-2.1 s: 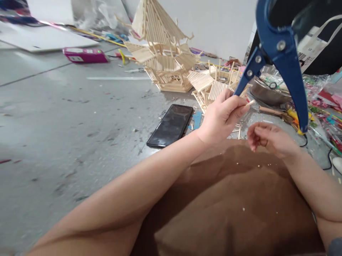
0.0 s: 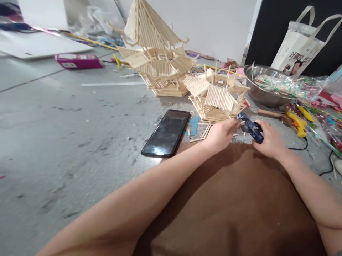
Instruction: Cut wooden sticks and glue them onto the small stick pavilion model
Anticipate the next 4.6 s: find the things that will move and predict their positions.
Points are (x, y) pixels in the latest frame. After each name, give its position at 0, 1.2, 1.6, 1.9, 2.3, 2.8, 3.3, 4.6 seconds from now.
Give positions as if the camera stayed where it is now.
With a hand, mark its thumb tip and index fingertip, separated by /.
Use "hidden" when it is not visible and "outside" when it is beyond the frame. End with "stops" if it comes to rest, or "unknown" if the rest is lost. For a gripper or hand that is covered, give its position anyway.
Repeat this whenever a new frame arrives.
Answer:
blue cutting pliers: (252, 129) (252, 131) (251, 131) (259, 122) (263, 121) (252, 130) (252, 130) (260, 122)
left hand: (238, 127)/(240, 130) (239, 130)/(239, 134) (239, 130)/(239, 133) (239, 127)/(237, 135) (238, 123)/(238, 127) (243, 132)/(241, 139) (243, 132)/(241, 139) (241, 126)/(239, 134)
right hand: (254, 140)/(252, 124) (254, 143)/(252, 133) (254, 142)/(253, 135) (259, 135)/(259, 125) (260, 133)/(262, 118) (253, 141)/(252, 127) (253, 141)/(253, 128) (258, 132)/(263, 123)

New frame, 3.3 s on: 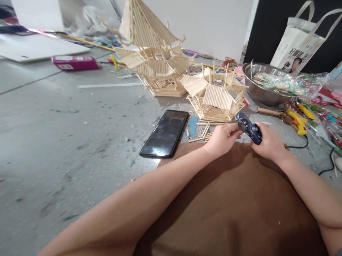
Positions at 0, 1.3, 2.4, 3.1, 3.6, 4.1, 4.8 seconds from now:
blue cutting pliers: (251, 129) (259, 120) (252, 131) stops
short wooden stick: (240, 128) (239, 120) (233, 108) stops
left hand: (242, 131)/(240, 138) (240, 126)/(238, 134) (237, 111)/(235, 119) (234, 110)/(233, 116) (234, 111)/(234, 115) stops
right hand: (253, 140)/(252, 127) (258, 131)/(263, 122) (233, 108)/(234, 112) (232, 105)/(234, 111) (232, 105)/(233, 111) (232, 105)/(232, 112) (241, 111)/(239, 112)

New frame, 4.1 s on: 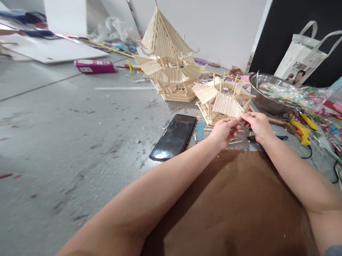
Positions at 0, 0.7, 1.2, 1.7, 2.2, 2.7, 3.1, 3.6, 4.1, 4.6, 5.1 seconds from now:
short wooden stick: (241, 117) (241, 118) (242, 122) (244, 122) (244, 123) (245, 123) (247, 130) stops
yellow hot glue gun: (302, 131) (302, 131) (302, 130) (300, 122) (298, 108) (293, 114) (276, 120) (270, 121) stops
left hand: (240, 117)/(241, 122) (241, 118)/(242, 121) (243, 123)/(241, 128) (246, 127)/(244, 133) (247, 128)/(245, 136) (247, 130)/(246, 136) (248, 135)/(247, 139) stops
right hand: (240, 114)/(240, 120) (249, 119)/(246, 120) (299, 129)/(305, 133) unknown

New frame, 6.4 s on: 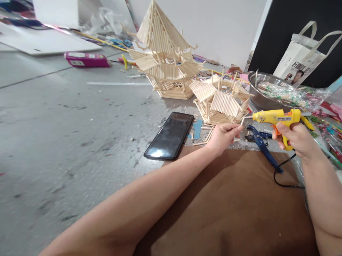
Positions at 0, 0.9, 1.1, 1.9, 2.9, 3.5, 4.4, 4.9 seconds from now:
short wooden stick: (242, 122) (242, 122) (241, 121) (239, 115) stops
yellow hot glue gun: (278, 119) (278, 120) (277, 120) (277, 117) (272, 119) (270, 120) (268, 120) (267, 120)
left hand: (244, 128)/(244, 132) (244, 127)/(244, 132) (244, 126)/(243, 132) (240, 118)/(239, 123) (240, 117)/(239, 122) (240, 118)/(240, 122) (240, 116)/(238, 122) (241, 116)/(237, 122)
right hand: (277, 124)/(274, 130) (274, 126)/(275, 133) (273, 126)/(275, 133) (273, 123)/(271, 128) (267, 125)/(265, 130) (263, 127)/(263, 134) (261, 128)/(262, 135) (259, 128)/(260, 132)

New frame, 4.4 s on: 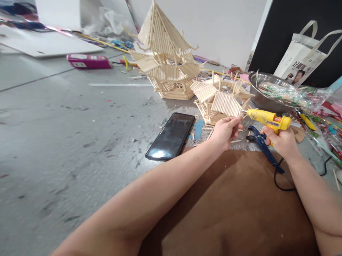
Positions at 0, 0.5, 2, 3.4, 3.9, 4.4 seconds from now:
right hand: (263, 128)/(264, 135) (261, 128)/(261, 133) (260, 128)/(263, 133) (266, 129)/(265, 133) (270, 126)/(267, 131) (264, 129)/(264, 134)

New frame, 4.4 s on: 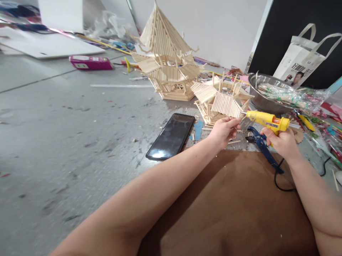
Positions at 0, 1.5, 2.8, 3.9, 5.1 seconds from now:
yellow hot glue gun: (269, 122) (272, 120) hidden (295, 132) (295, 132)
left hand: (241, 119)/(237, 123) (243, 121)/(240, 124) (248, 160)/(242, 161) (211, 124)/(201, 120) (213, 126)/(210, 122)

